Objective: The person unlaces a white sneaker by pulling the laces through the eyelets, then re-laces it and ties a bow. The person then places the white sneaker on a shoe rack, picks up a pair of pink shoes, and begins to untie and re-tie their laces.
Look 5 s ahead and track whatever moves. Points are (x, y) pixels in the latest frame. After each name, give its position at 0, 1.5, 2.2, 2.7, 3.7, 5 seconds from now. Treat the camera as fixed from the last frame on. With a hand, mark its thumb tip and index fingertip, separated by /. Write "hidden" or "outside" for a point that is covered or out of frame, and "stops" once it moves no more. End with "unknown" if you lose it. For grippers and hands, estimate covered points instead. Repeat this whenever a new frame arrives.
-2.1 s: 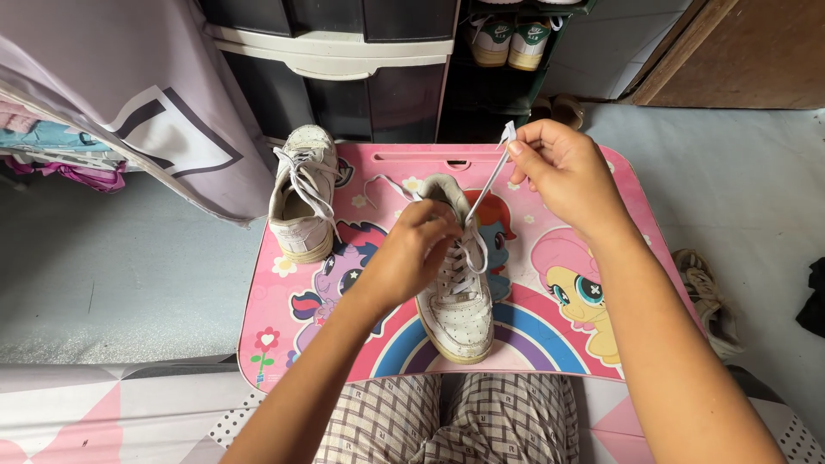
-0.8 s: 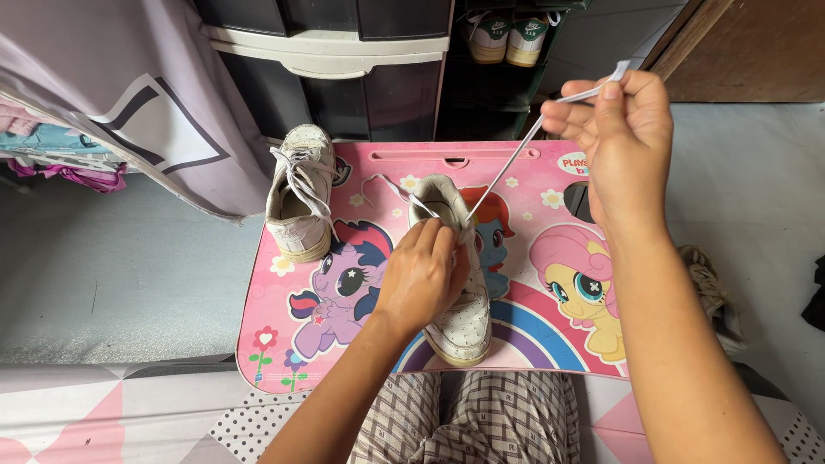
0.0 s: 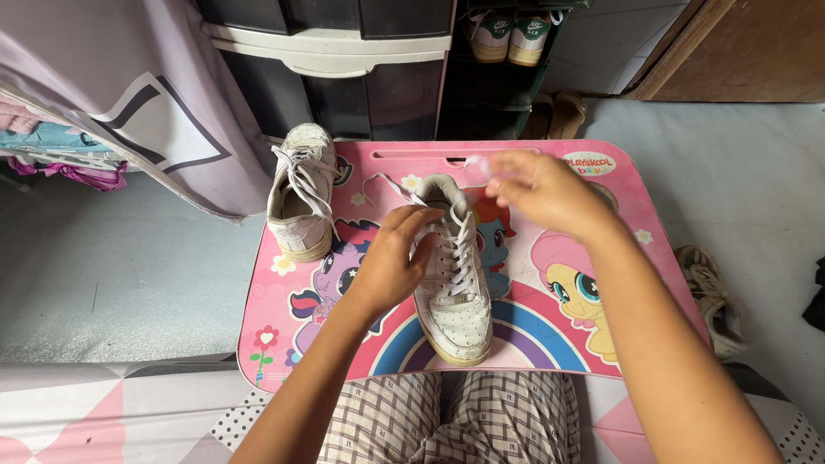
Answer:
left hand: (433, 240)/(439, 216) (438, 240)/(455, 220) (442, 213)/(469, 189) (478, 166)/(481, 144) (453, 183)/(457, 174) (350, 220)/(351, 219)
right hand: (493, 182)/(486, 165) (463, 210)/(469, 208) (464, 210)/(459, 208) (476, 179)/(467, 184) (465, 188)/(477, 175) (548, 231)/(537, 230)

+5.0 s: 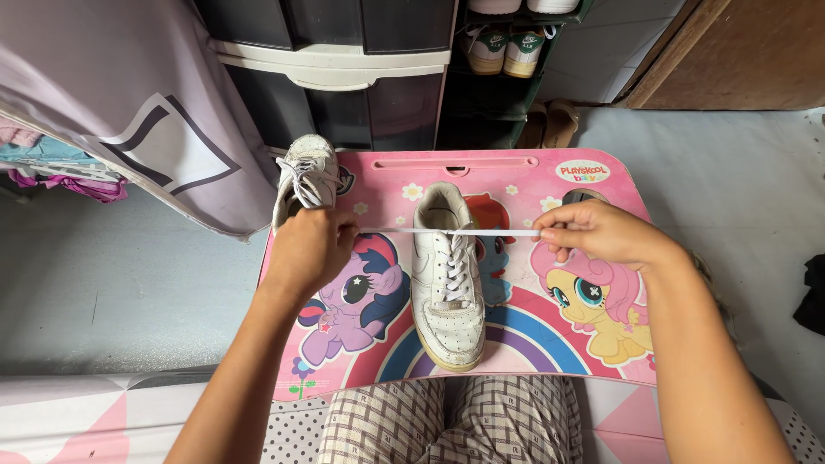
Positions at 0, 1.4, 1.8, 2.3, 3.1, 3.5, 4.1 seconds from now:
left hand: (350, 230)/(351, 229) (470, 182)/(470, 171) (454, 212)/(451, 209) (455, 205)/(454, 203) (460, 201)/(464, 202) (451, 196)/(456, 203) (397, 216)/(406, 219)
right hand: (547, 237)/(536, 236) (474, 197)/(456, 208) (472, 194)/(465, 198) (466, 215)/(460, 197) (479, 211)/(472, 202) (485, 227)/(485, 223) (514, 263)/(516, 257)

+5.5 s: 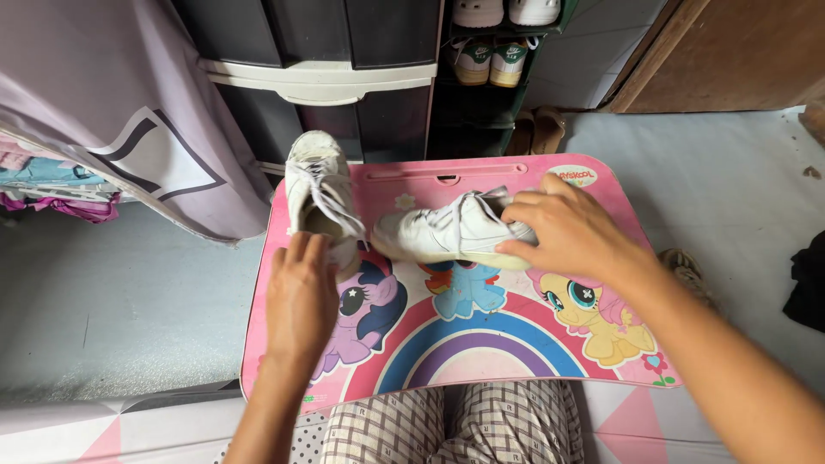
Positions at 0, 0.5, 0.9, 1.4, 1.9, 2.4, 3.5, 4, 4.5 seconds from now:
white sneaker: (454, 232) (452, 257) (468, 270) (547, 225) (513, 235) (490, 205) (475, 174) stops
white sneaker: (321, 204) (376, 250) (385, 257) (441, 212) (438, 232) (435, 209) (421, 180) stops
left hand: (334, 268)/(328, 242) (401, 311)/(393, 294) (404, 317)/(395, 296) (439, 266)/(439, 237) (430, 252)/(430, 221) (426, 228)/(432, 204) (419, 229)/(414, 202) (435, 289)/(435, 249) (419, 282)/(405, 237)
right hand: (504, 254)/(509, 227) (435, 306)/(438, 286) (454, 310)/(462, 280) (502, 241)/(507, 209) (484, 245)/(495, 215) (478, 228)/(482, 201) (456, 236)/(460, 205) (449, 262)/(447, 230) (445, 260)/(452, 220)

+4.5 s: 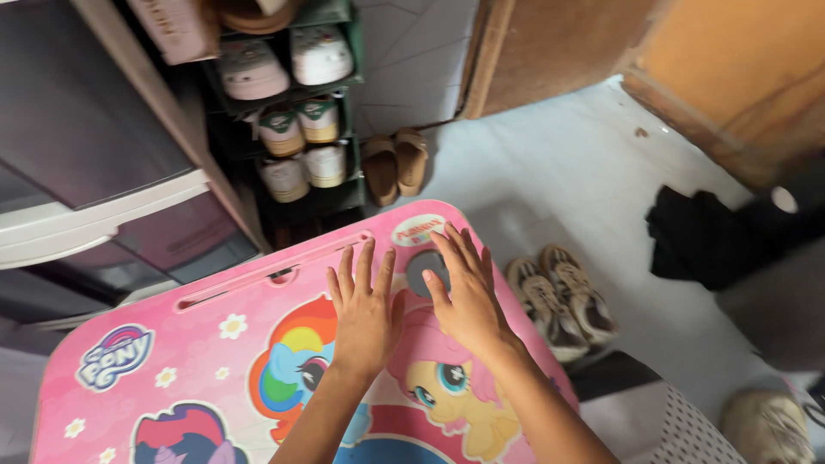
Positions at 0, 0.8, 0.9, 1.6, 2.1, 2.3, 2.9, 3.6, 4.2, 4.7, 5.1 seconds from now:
pink lace-up shoe: hidden (745, 354) (745, 354) (745, 354) (512, 210) (513, 217) (450, 219) (358, 240) (357, 282) (388, 328) (398, 320)
pink lace-up shoe: hidden (788, 380) (788, 380) (788, 380) (556, 209) (556, 218) (499, 212) (417, 203) (412, 253) (445, 304) (453, 308)
left hand: (402, 295)/(389, 248) (389, 284)/(375, 236) (381, 283)/(368, 234) (424, 361)/(434, 324) (399, 399)/(398, 375) (406, 408)/(401, 386) (410, 408)/(410, 366) (360, 397)/(333, 353) (396, 396)/(391, 351) (419, 430)/(409, 393) (427, 410)/(428, 373)
right hand: (428, 273)/(437, 234) (424, 259)/(433, 216) (421, 256)/(430, 213) (512, 247)/(526, 207) (517, 268)/(516, 234) (510, 269)/(508, 247) (468, 266)/(475, 256) (400, 292)/(403, 275) (409, 339)/(408, 325) (425, 389)/(428, 369) (465, 393)/(458, 351)

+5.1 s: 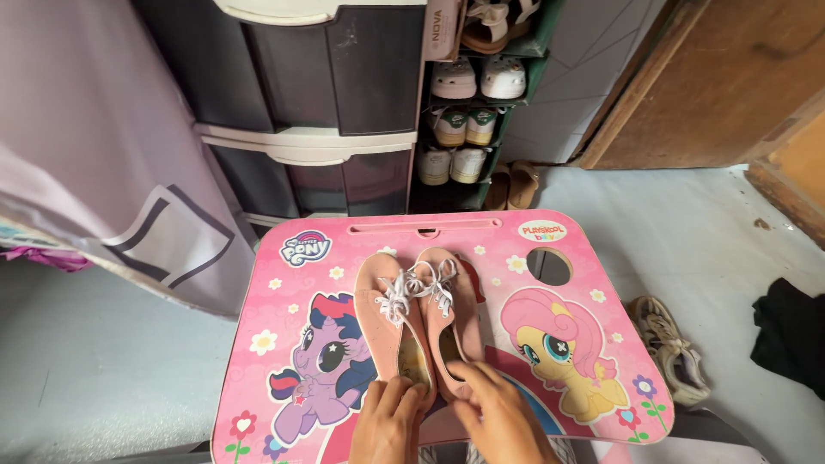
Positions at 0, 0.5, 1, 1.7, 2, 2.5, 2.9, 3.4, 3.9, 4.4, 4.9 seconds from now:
pink lace-up shoe: (393, 329) (389, 320) (388, 306) (378, 306) (378, 306) (367, 315) (367, 312) (382, 310) stops
pink lace-up shoe: (449, 320) (474, 317) (474, 310) (450, 326) stops
left hand: (420, 420)/(423, 383) (390, 412)/(399, 387) (435, 397)/(443, 370) (425, 365)/(427, 346) (366, 311)/(367, 298) (380, 332)/(361, 310) (360, 341)/(356, 325) (369, 304)/(360, 280) (348, 275)/(346, 269) (254, 288)/(258, 284) (196, 306)/(199, 306)
right hand: (459, 406)/(453, 363) (473, 394)/(475, 378) (506, 377)/(498, 355) (484, 336)/(483, 314) (464, 328)/(464, 311) (386, 272)/(397, 271) (399, 255)/(404, 256) (413, 248)/(405, 253) (415, 246)/(408, 252) (431, 242)/(421, 247) (441, 234)/(431, 240)

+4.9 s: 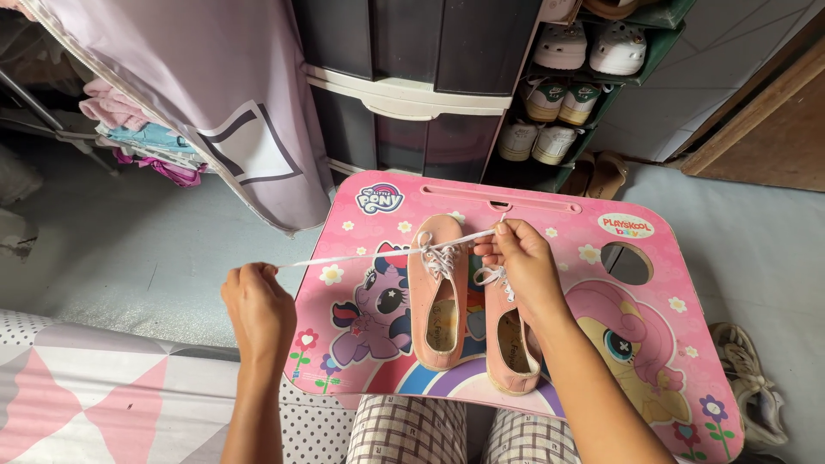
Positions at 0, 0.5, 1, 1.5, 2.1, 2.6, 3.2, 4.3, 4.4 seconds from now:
left hand: (268, 272)/(270, 272) (247, 271)/(249, 271) (300, 231)/(302, 228) (444, 261)/(437, 258) (443, 257)/(435, 266) (370, 246)/(381, 259) (355, 257)/(344, 248) (446, 323)/(424, 326) (438, 317)/(424, 321)
right hand: (501, 228)/(490, 233) (604, 220)/(590, 224) (589, 193)/(572, 195) (504, 199)/(486, 195) (456, 266)/(452, 251) (490, 241)/(485, 239) (494, 253)/(504, 235) (455, 316)/(473, 302) (459, 307)/(471, 301)

